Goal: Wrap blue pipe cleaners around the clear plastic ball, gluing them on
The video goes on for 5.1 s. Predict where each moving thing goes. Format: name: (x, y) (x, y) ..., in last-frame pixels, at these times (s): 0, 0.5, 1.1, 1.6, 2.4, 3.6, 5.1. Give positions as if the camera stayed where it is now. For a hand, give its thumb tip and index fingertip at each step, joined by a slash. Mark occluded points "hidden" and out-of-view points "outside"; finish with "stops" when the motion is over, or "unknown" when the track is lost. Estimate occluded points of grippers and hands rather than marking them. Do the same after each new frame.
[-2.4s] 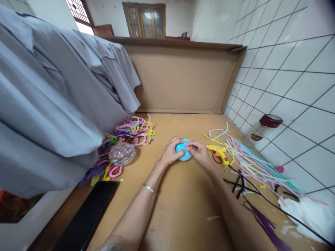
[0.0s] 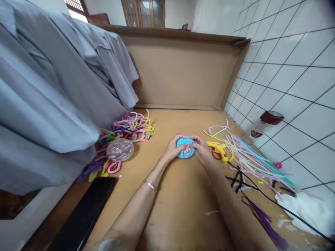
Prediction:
left hand: (186, 145)/(186, 139) (185, 145)/(186, 139) (182, 143)/(182, 137) (182, 141)/(180, 134) (181, 139)/(180, 136) (180, 139)/(179, 136) (182, 142)/(182, 137)
right hand: (189, 144)/(191, 139) (188, 144)/(191, 139) (188, 141)/(190, 139) (194, 138)/(193, 137) (189, 141)/(192, 138) (189, 142)/(192, 139) (190, 145)/(193, 141)

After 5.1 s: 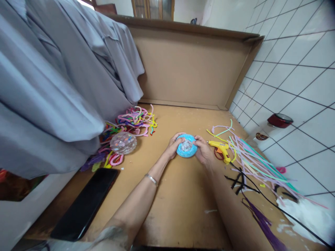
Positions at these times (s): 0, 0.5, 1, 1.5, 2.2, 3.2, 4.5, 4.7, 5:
clear plastic ball wrapped in blue pipe cleaners: (186, 146) (188, 147) (187, 146) (188, 147) (186, 146) (185, 142) (181, 139) stops
yellow hot glue gun: (220, 147) (220, 147) (220, 147) (220, 147) (220, 147) (217, 144) (211, 138) (209, 139) (212, 141)
left hand: (185, 139)/(186, 135) (187, 138)/(187, 136) (186, 147)/(187, 135) (193, 154)/(191, 137) (190, 147)/(188, 136) (188, 144)/(184, 132) (183, 139)/(180, 130) stops
right hand: (193, 143)/(196, 139) (191, 140)/(197, 140) (192, 139)/(195, 138) (193, 137)/(194, 139) (199, 138)/(197, 136) (218, 148)/(223, 144) (211, 142)/(220, 134) (211, 144)/(219, 134) (214, 146)/(224, 137)

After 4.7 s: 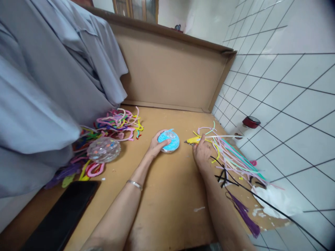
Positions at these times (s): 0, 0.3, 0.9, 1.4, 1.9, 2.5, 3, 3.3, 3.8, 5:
clear plastic ball wrapped in blue pipe cleaners: (169, 141) (169, 141) (169, 141) (174, 144) (173, 143) (175, 145) stops
yellow hot glue gun: (196, 140) (199, 142) (201, 145) (207, 141) (191, 130) (194, 133) stops
left hand: (171, 140)/(167, 132) (171, 140)/(167, 131) (171, 140)/(168, 132) (177, 146)/(173, 134) (175, 144)/(172, 133) (177, 147)/(175, 135) (179, 148)/(177, 135) stops
right hand: (197, 144)/(204, 135) (200, 146)/(208, 138) (201, 148)/(210, 140) (206, 144)/(218, 135) (192, 136)/(201, 121) (194, 140)/(203, 126) stops

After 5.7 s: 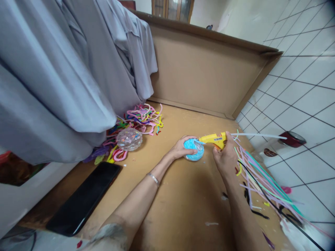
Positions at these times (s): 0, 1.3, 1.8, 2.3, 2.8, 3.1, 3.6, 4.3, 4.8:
yellow hot glue gun: (215, 139) (215, 139) (215, 139) (215, 139) (220, 139) (224, 144) (224, 151) (227, 150) (230, 156)
right hand: (216, 147)/(226, 132) (216, 147)/(230, 130) (216, 146)/(231, 129) (216, 147)/(231, 130) (218, 146)/(235, 133) (223, 149)/(235, 141) (223, 155)/(233, 150) (225, 153)/(236, 148) (212, 147)/(211, 140)

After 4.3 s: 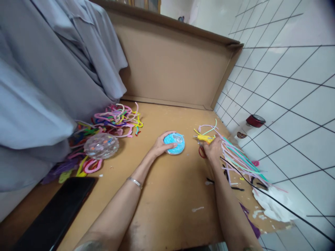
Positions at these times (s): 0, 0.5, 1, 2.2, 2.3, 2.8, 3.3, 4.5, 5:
right hand: (205, 142)/(215, 136) (191, 139)/(190, 132) (184, 139)/(179, 140) (183, 140)/(180, 142) (183, 140)/(179, 143) (183, 141)/(179, 143) (182, 141)/(178, 144) (181, 142)/(176, 144) (181, 143)/(176, 144)

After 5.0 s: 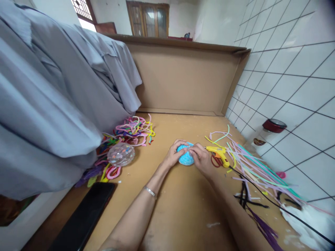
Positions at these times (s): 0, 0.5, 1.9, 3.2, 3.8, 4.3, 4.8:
right hand: (191, 151)/(187, 153) (189, 154)/(186, 155) (191, 148)/(186, 148) (192, 150)/(185, 149) (193, 148)/(187, 147) stops

